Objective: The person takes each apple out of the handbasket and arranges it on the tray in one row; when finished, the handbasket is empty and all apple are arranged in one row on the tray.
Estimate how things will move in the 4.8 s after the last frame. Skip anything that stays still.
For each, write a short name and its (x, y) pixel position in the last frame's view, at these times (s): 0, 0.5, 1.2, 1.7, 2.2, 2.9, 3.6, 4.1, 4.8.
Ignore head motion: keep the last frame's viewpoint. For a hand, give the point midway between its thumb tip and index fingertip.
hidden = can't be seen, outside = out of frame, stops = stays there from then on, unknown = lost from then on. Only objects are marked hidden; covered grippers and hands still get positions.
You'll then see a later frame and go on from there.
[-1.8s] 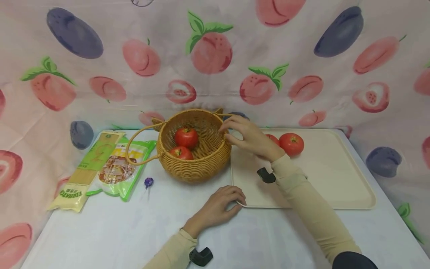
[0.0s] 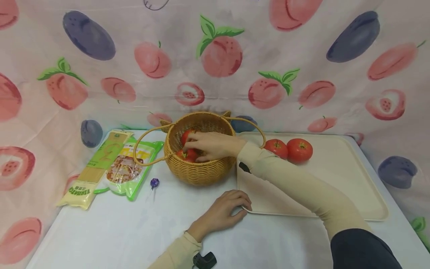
red apple: (187, 155) (189, 156) (191, 157) (193, 158) (195, 161) (197, 156) (200, 150) (205, 147) (212, 143)
right hand: (192, 157) (186, 160) (185, 161) (187, 163) (190, 165) (192, 163) (196, 151) (200, 148) (208, 143)

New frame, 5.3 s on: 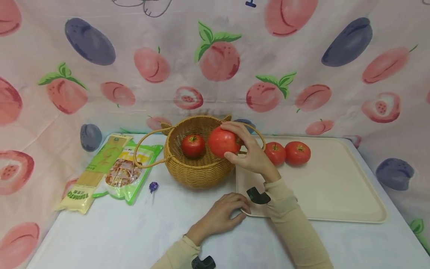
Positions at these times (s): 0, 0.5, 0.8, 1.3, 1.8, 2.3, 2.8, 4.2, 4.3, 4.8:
red apple: (224, 142) (243, 141) (252, 140) (263, 138) (272, 136) (284, 134) (293, 133) (315, 138) (316, 138) (321, 140)
right hand: (224, 141) (244, 139) (252, 140) (262, 137) (271, 134) (283, 130) (292, 129) (313, 130) (315, 130) (322, 131)

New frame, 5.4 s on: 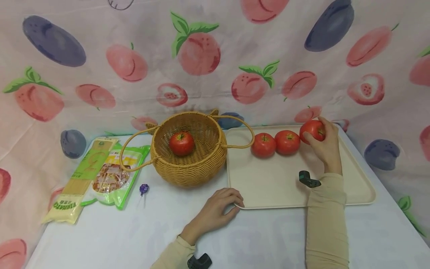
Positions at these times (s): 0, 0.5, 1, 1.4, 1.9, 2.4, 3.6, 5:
right hand: (314, 124) (313, 129) (312, 130) (313, 129) (314, 129) (315, 124) (292, 120) (227, 137)

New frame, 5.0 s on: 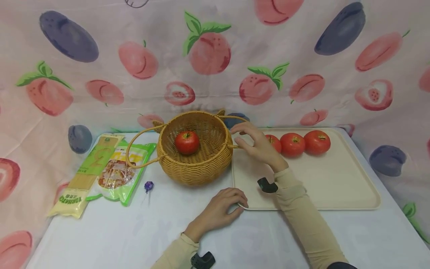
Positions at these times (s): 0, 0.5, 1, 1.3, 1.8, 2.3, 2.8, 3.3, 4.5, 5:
red apple: (187, 143) (187, 143) (187, 143) (187, 143) (187, 143) (187, 144) (188, 145) (192, 150) hidden hidden
right hand: (234, 137) (221, 139) (208, 140) (203, 141) (195, 144) (184, 143) (187, 147) (189, 148) unknown

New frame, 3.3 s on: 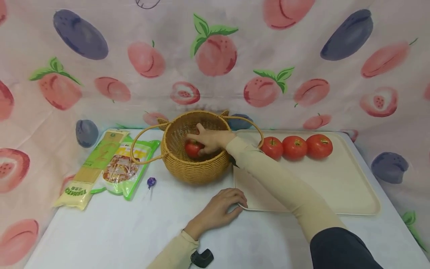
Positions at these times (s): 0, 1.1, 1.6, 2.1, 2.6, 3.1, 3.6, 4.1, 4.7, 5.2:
red apple: (195, 149) hidden hidden hidden (195, 146) (201, 138) (209, 133) (218, 132) (228, 131) (238, 134)

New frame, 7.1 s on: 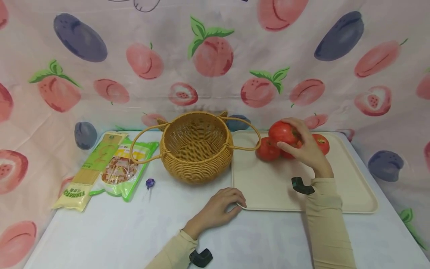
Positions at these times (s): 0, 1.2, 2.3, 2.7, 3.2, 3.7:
red apple: (284, 135) (312, 132) (332, 133) (340, 136) (342, 141) (340, 145)
right hand: (281, 132) (311, 126) (328, 127) (336, 129) (341, 132) (338, 136)

